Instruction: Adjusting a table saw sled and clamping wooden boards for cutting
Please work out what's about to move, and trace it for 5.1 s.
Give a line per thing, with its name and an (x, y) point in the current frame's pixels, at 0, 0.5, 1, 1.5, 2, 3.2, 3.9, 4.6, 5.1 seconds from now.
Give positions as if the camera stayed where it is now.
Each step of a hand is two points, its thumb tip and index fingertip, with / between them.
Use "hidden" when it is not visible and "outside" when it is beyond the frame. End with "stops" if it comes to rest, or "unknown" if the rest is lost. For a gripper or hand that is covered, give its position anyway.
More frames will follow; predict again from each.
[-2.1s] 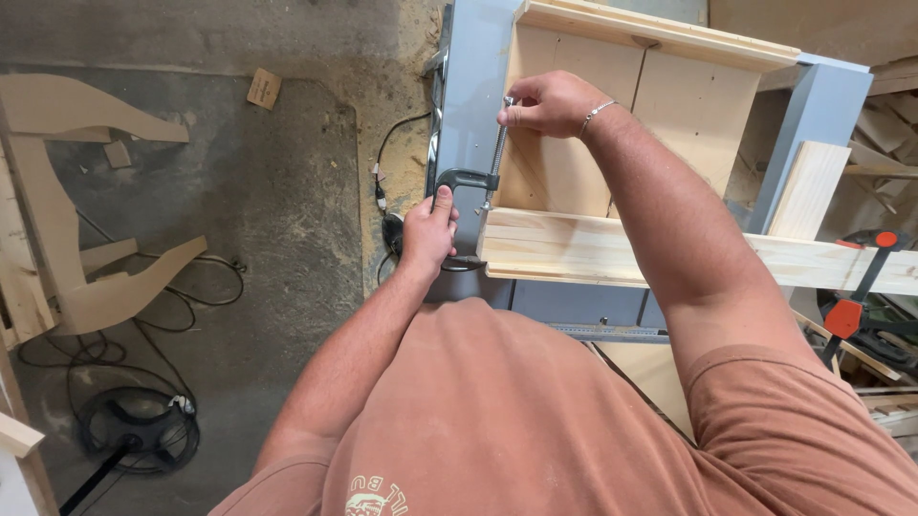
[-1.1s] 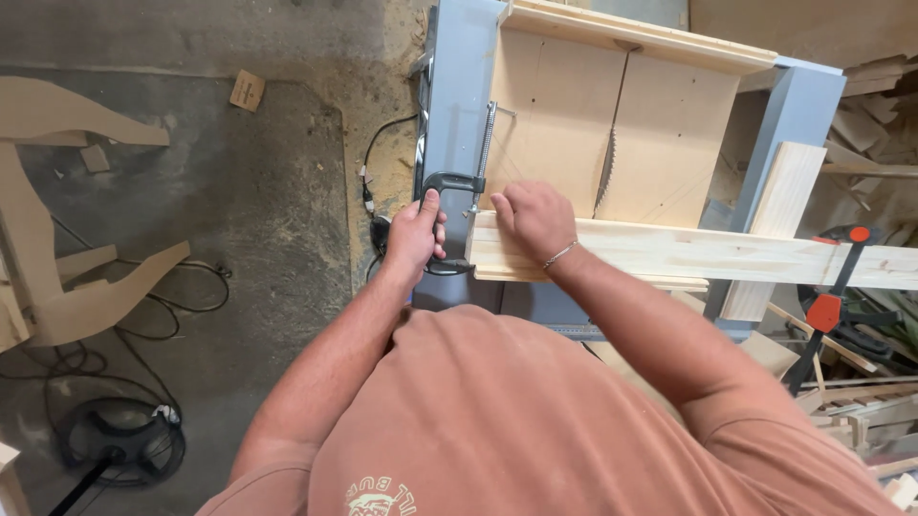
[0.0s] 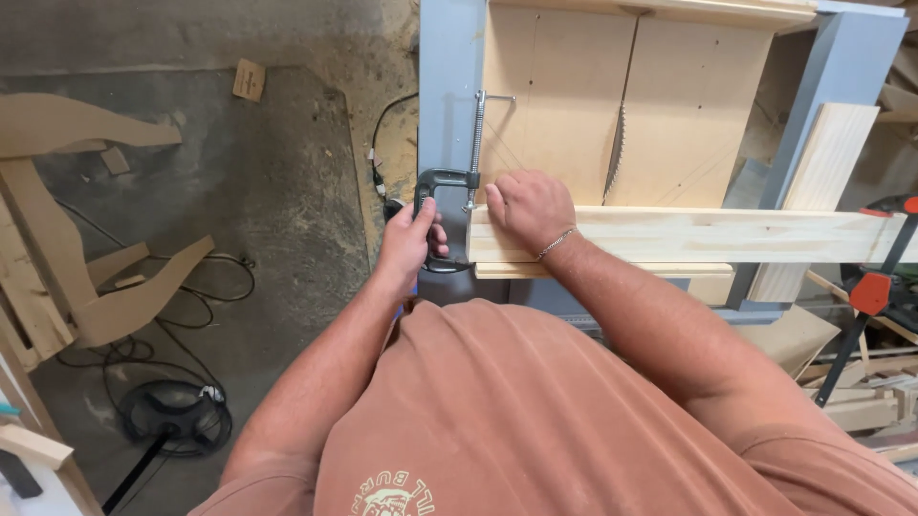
black C-clamp: (455, 179) (456, 182) (460, 185) (455, 181) (460, 176) (457, 179) (461, 175) (460, 177) (473, 187)
stack of long pine boards: (693, 235) (686, 235) (709, 245) (717, 248) (720, 227) (777, 206) (707, 210) (700, 230) (710, 228)
left hand: (431, 199)/(438, 218) (438, 198)/(442, 223) (470, 229)/(418, 176) (484, 223)/(457, 227) (491, 218)/(474, 224) (489, 224)/(422, 196) (487, 218)/(430, 214) (458, 171)/(433, 165) (534, 102)/(520, 96)
right hand: (488, 190)/(507, 198) (488, 193)/(507, 199) (490, 193)/(508, 199) (493, 208)/(509, 207) stops

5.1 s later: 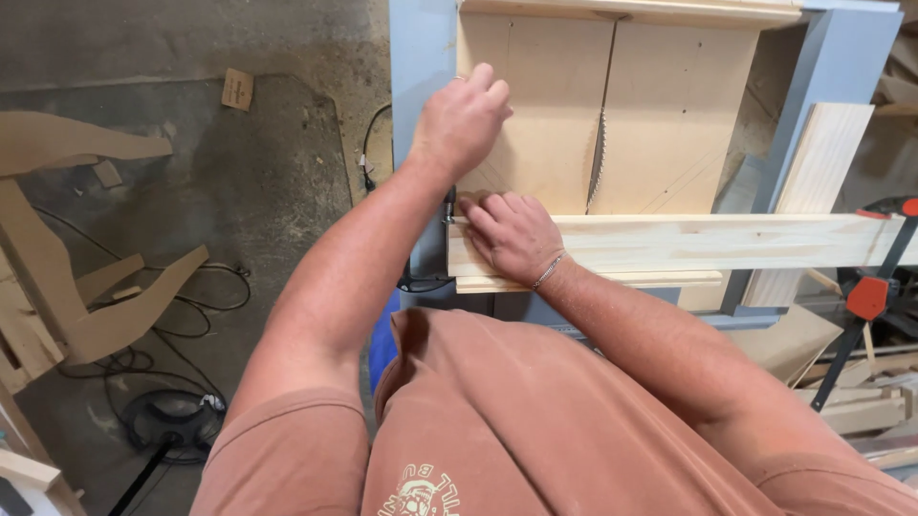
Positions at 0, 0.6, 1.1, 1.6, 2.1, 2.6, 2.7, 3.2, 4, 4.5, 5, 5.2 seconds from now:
black C-clamp: (448, 201) (441, 203) (440, 203) (432, 185) stops
stack of long pine boards: (686, 242) (683, 234) (687, 232) (678, 236) (679, 255) (778, 283) (638, 264) (622, 264) (715, 274) (739, 277) (763, 282) (633, 267)
left hand: (507, 112)/(492, 107) (508, 109)/(488, 98) (521, 96)/(487, 113) (461, 243)/(387, 194) (477, 229)/(388, 202) stops
right hand: (469, 228)/(464, 204) (445, 251)/(444, 217) (445, 250)/(443, 218) (474, 213)/(459, 190) (492, 172)/(498, 143) (450, 109)/(484, 131) (450, 110)/(479, 129) (451, 115)/(456, 100) (449, 83)/(434, 108) (407, 81)/(437, 100) (399, 87)/(432, 99) (408, 114)/(448, 123)

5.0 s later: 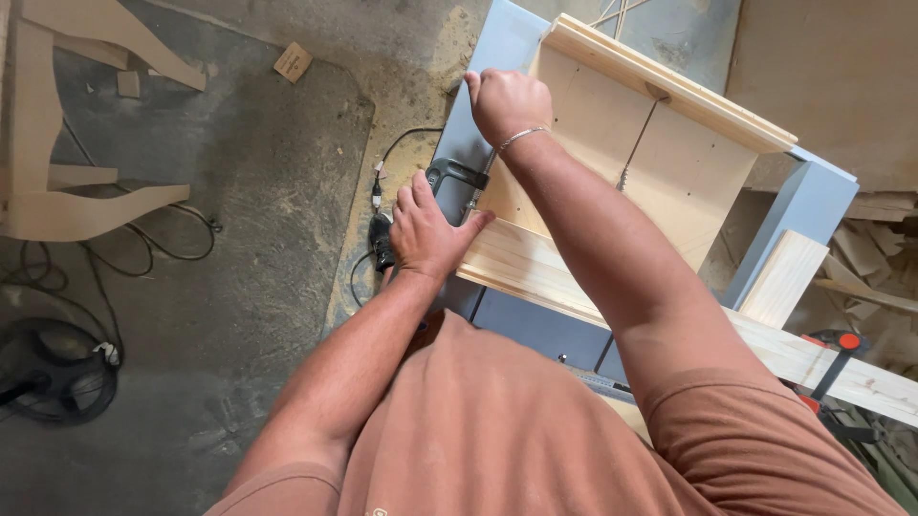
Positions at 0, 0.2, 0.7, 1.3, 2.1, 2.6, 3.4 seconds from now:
black C-clamp: (465, 173) (464, 172) (463, 175) (464, 176) (459, 168) (458, 165) (451, 159)
stack of long pine boards: (734, 334) (622, 296) (639, 304) (637, 309) (648, 302) (576, 258) (572, 224)
left hand: (493, 216)/(416, 174) (494, 216)/(416, 172) (493, 216)/(415, 172) (492, 216)/(416, 175) (487, 222)/(414, 166) (439, 182)/(452, 198) (428, 166)/(458, 192)
right hand: (469, 73)/(489, 99) (472, 92)/(500, 117) (497, 104)/(494, 121) (490, 101)/(514, 128) (491, 200)/(499, 183) (470, 218)/(484, 208) (468, 203)/(480, 201)

